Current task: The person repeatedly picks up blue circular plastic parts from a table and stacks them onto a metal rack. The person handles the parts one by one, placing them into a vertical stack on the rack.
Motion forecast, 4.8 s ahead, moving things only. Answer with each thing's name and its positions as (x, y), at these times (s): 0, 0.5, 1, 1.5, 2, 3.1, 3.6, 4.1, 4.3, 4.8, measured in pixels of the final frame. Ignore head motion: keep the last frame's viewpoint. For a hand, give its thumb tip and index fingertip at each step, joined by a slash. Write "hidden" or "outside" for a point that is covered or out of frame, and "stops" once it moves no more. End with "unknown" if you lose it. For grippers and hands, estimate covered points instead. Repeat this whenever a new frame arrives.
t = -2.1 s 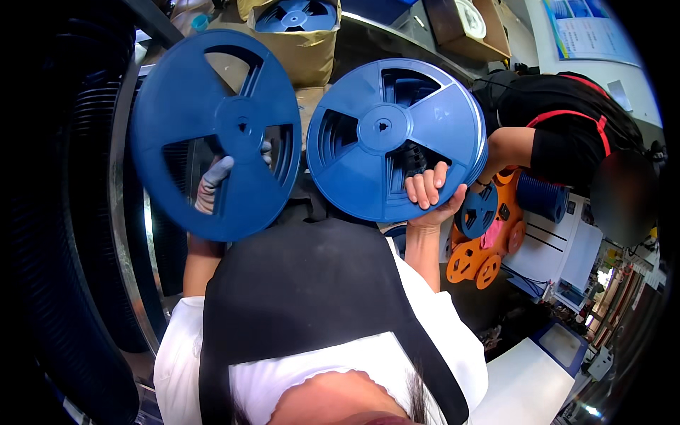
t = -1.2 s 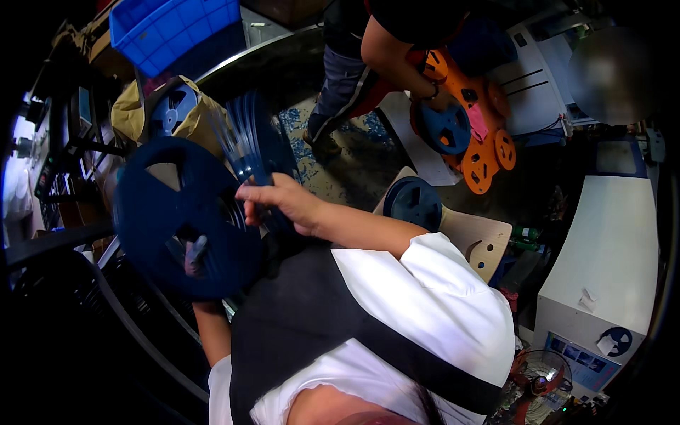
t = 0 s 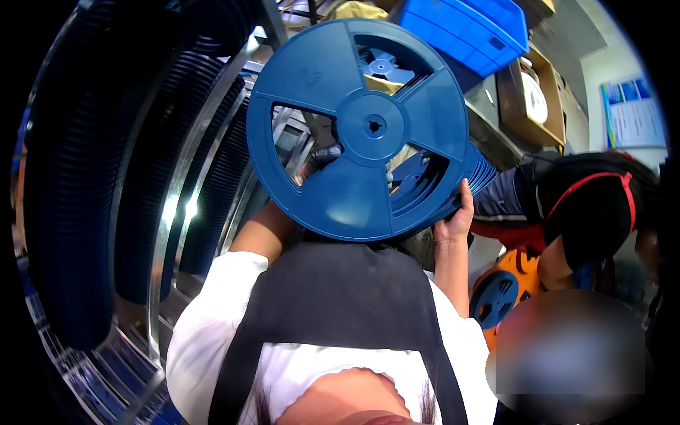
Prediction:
small bunch of blue plastic reels: (361, 129) (191, 219) (145, 93) (158, 40) (161, 57) (176, 44) (172, 46) (170, 55) (175, 42) (192, 39)
stack of blue plastic reels: (452, 186) (407, 147) (383, 138) (382, 133) (384, 134) (377, 135) (379, 134) (375, 133) (375, 134) (378, 141)
left hand: (342, 146)/(353, 138) (204, 202)/(202, 182) (161, 93)/(151, 82) (186, 47)/(190, 37) (176, 59)/(183, 50) (185, 41)/(185, 35) (188, 60)/(186, 47) (196, 69)/(194, 56) (181, 54)/(187, 38) (196, 54)/(203, 41)
right hand: (467, 178)/(451, 183) (437, 122)/(424, 131) (406, 113)/(395, 125) (399, 110)/(390, 122) (398, 110)/(390, 121) (393, 110)/(385, 123) (396, 111)/(388, 123) (389, 109)/(382, 122) (389, 110)/(382, 123) (394, 113)/(387, 125)

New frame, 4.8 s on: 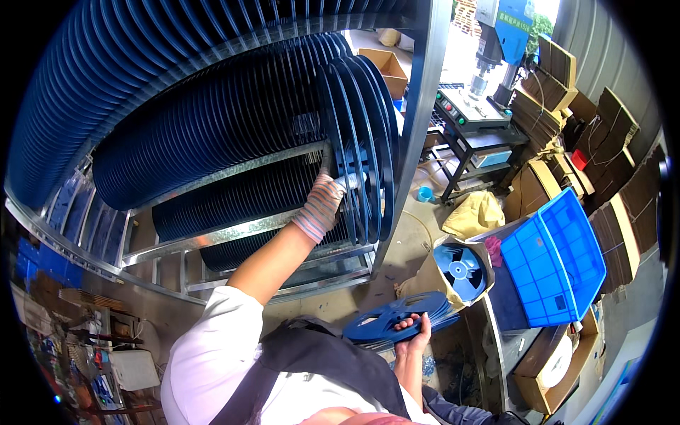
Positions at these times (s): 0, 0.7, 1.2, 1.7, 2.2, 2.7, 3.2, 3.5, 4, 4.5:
small bunch of blue plastic reels: (351, 154) (334, 135) (339, 127) (340, 129) hidden hidden hidden hidden hidden hidden
stack of blue plastic reels: (399, 321) (397, 317) (400, 317) (401, 322) (397, 339) (372, 390) (364, 400) (368, 404) (374, 400) (383, 395)
small bunch of blue plastic reels: hidden hidden hidden hidden hidden hidden (374, 316) (378, 313) (373, 294) (366, 291)
left hand: (344, 167)/(356, 162) (341, 150)/(347, 142) (334, 125)/(347, 130) (326, 137)/(335, 135) (358, 299)/(375, 281) (368, 347)/(379, 353) (358, 330)/(373, 336) (360, 293)/(379, 325) (357, 296)/(372, 320) (354, 312)/(369, 306)
right hand: (428, 312)/(415, 317) (422, 311)/(409, 314) (425, 310)/(413, 314) (434, 325)/(418, 326) (416, 393)/(395, 383) (368, 383)/(354, 370) (381, 417)/(372, 402) outside outside outside

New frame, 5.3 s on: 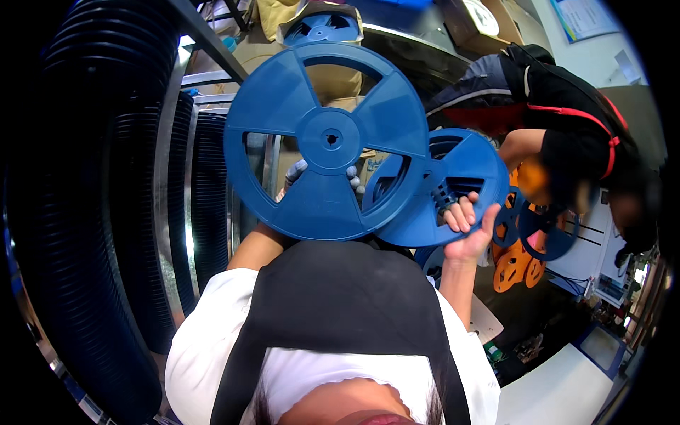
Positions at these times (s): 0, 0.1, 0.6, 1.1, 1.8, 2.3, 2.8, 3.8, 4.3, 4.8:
stack of blue plastic reels: (436, 187) (436, 187) (445, 170) (442, 163) (419, 146) (425, 163) (421, 145) (372, 119) (352, 114) (376, 98)
small bunch of blue plastic reels: (328, 140) (328, 141) (294, 127) (286, 135) (302, 134) (304, 138) (306, 200) (52, 181) (71, 138) (83, 126)
left hand: (307, 162)/(353, 155) (303, 159)/(351, 154) (266, 148)/(314, 136) (288, 147)/(314, 143) (312, 147)/(332, 137) (293, 164)/(312, 146) (300, 212)/(297, 184) (102, 147)/(85, 142) (91, 137)/(82, 131) (91, 152)/(100, 134)
right hand: (501, 206)/(475, 197) (505, 218)/(480, 206) (510, 236)/(488, 228) (510, 232)/(482, 216) (425, 179)/(411, 170) (461, 154)/(439, 150) (439, 128)/(423, 133) (385, 102)/(373, 111) (364, 96)/(353, 107) (419, 95)/(394, 93)

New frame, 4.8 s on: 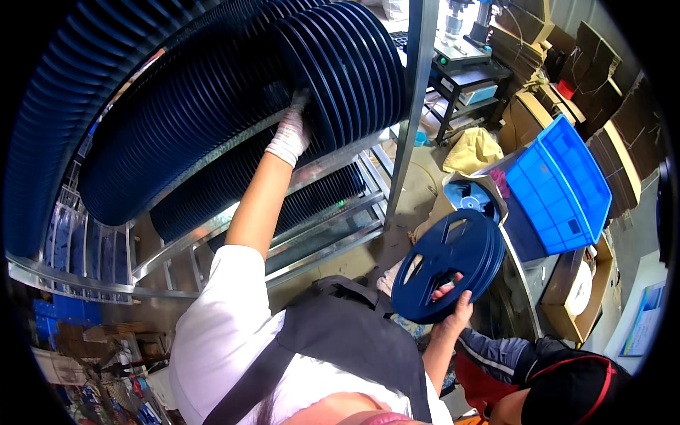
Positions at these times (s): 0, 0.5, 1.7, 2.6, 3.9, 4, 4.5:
stack of blue plastic reels: (446, 266) (451, 282) (428, 270) (400, 286) (423, 266) (435, 270) (455, 256)
blue plastic reel: hidden hidden (308, 299) (254, 249) (296, 87) stops
left hand: (296, 93)/(308, 91) (309, 89)/(305, 88) (282, 267)/(327, 268) (296, 242)/(284, 195) (294, 101)/(300, 96) (305, 104)/(311, 104) (315, 178)/(315, 152)
right hand: (469, 288)/(458, 275) (491, 332)/(478, 306) (432, 294)/(424, 267) (415, 305)/(407, 278) (448, 273)/(442, 268) (464, 286)/(457, 276) (497, 334)/(496, 307)

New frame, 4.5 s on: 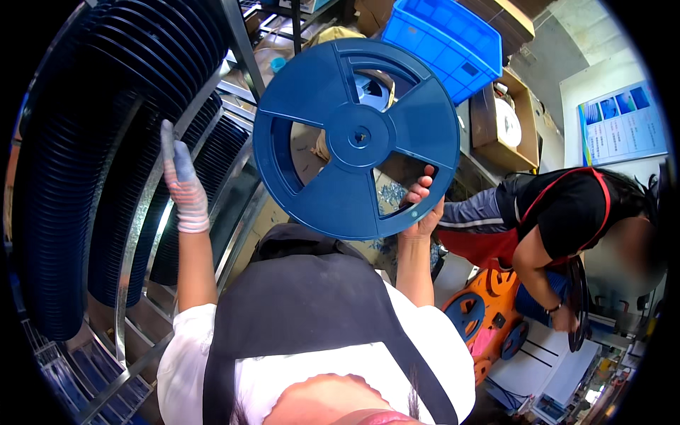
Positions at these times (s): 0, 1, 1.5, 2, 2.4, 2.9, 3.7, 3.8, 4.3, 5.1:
stack of blue plastic reels: (358, 138) (410, 206) (413, 176) (397, 169) (294, 170) (232, 204) (109, 141) (109, 126) (134, 91) hidden
left hand: (178, 144)/(168, 122) (256, 190)/(306, 169) (221, 201)/(270, 177) (232, 200)/(260, 177) (326, 213)/(329, 178) (221, 241)/(272, 195) (132, 139)/(121, 134) (137, 127)/(125, 123) (132, 95)/(127, 85) (172, 99)/(157, 82)
right hand: (446, 190)/(429, 165) (443, 200)/(422, 188) (475, 228)/(461, 215) (469, 217)/(445, 202) (274, 271)/(280, 228) (419, 197)/(393, 189) (333, 177)/(321, 178) (332, 175)/(321, 176) (310, 155)/(301, 157) (335, 231)/(329, 229)

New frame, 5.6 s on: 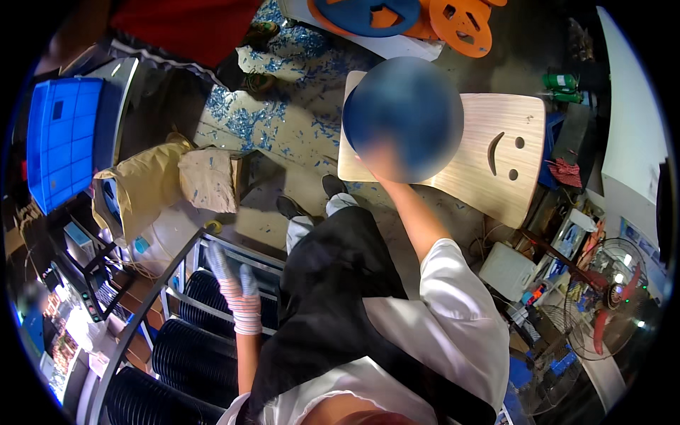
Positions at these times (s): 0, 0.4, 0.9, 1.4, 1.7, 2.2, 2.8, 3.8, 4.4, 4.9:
tall stack of blue plastic reels: (404, 119) (404, 119) (407, 127) (406, 126) (408, 127) (402, 131) (401, 129) (293, 242) (212, 342) (194, 392)
left hand: (244, 266)/(214, 247) (271, 260)/(250, 241) (281, 262)/(265, 242) (286, 264)/(272, 244) (282, 267)/(269, 250) (281, 269)/(269, 253) (284, 274)/(271, 258) (250, 291)/(229, 279) (230, 340)/(222, 329) (227, 315)/(190, 313)
right hand: (359, 156)/(369, 138) (370, 139)/(378, 128) (388, 166)/(390, 152) (380, 168)/(391, 151) (384, 173)/(394, 159) (359, 150)/(375, 137) (349, 132)/(364, 128) (412, 200)/(390, 208) (253, 336)/(255, 320) (235, 374)/(235, 348)

